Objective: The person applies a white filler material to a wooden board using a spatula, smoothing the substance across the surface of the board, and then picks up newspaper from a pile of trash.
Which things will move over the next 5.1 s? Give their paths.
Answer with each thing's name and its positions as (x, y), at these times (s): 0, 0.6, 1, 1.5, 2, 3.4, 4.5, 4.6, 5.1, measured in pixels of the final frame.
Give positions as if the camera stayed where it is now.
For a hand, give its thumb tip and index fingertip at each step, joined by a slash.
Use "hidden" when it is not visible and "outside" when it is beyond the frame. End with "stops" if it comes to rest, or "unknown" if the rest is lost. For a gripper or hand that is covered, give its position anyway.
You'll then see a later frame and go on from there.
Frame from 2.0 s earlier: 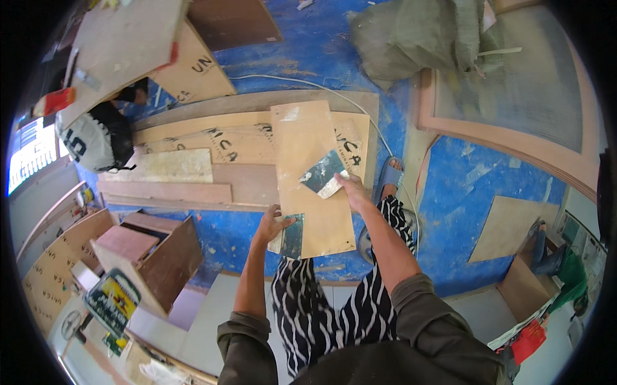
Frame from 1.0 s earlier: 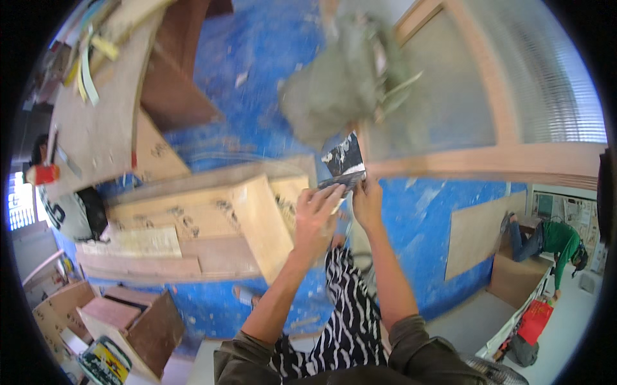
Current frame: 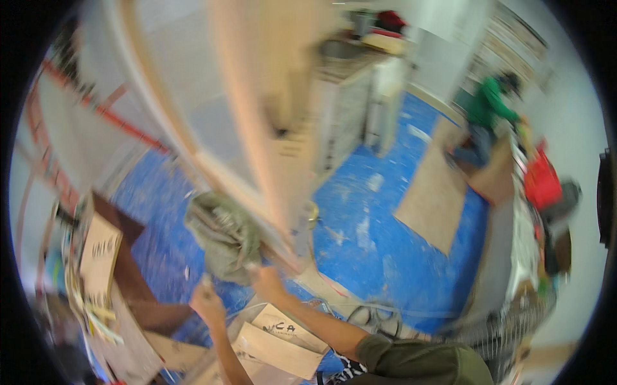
narrower dark metal scraper with pale grip: (206, 284) (301, 309) (379, 182) (442, 153) (453, 135) (417, 109) (426, 92) (431, 95) (435, 86)
wide blue metal scraper with white grip: (253, 266) (338, 254) (406, 176) (451, 156) (468, 138) (463, 107) (455, 88) (451, 84) (448, 82)
left hand: (216, 284)/(216, 280) (301, 312)/(297, 314) (384, 184)/(378, 189) (440, 155)/(437, 157) (452, 137)/(453, 136) (415, 105)/(412, 103) (427, 88)/(419, 88) (430, 91)/(424, 92) (433, 82)/(431, 85)
right hand: (255, 271)/(256, 272) (335, 265)/(334, 264) (411, 186)/(407, 185) (453, 164)/(451, 159) (471, 147)/(470, 144) (468, 106)/(467, 108) (456, 87)/(456, 89) (451, 83)/(451, 85) (449, 80)/(448, 82)

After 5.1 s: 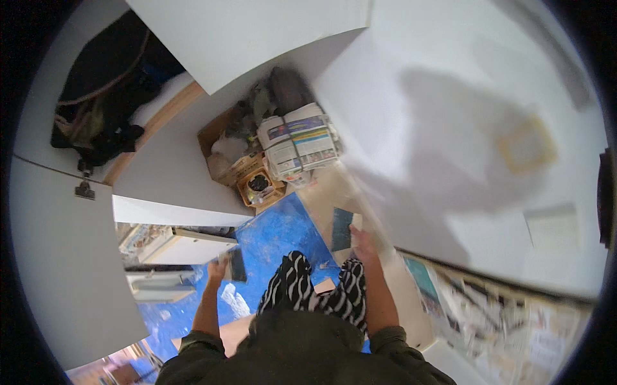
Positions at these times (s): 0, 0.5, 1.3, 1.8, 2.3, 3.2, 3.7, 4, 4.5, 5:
narrower dark metal scraper with pale grip: (233, 266) (285, 154) (251, 160) (265, 152) (279, 145) (306, 163) (306, 164) (305, 160) (312, 155) hidden
wide blue metal scraper with white grip: (345, 231) (341, 156) (302, 166) (279, 160) (318, 122) (316, 121) (314, 129) (317, 133) hidden hidden
tied bundle of newspapers: (298, 141) (298, 141) (275, 144) (232, 165) (255, 138) stops
left hand: (227, 258)/(226, 258) (275, 149)/(274, 153) (242, 155)/(241, 160) (206, 168)/(203, 175) (281, 146)/(280, 138) (314, 156)/(313, 154) (311, 157)/(310, 153) (310, 151)/(309, 150) (307, 153)/(308, 150) (317, 154)/(317, 151)
right hand: (351, 228)/(352, 227) (346, 155)/(345, 155) (305, 164)/(307, 164) (284, 159)/(287, 157) (320, 129)/(324, 124) (318, 125)/(321, 120) (314, 130)/(318, 127) (315, 129)/(318, 125) (314, 135)/(316, 130) (324, 127)/(324, 129)

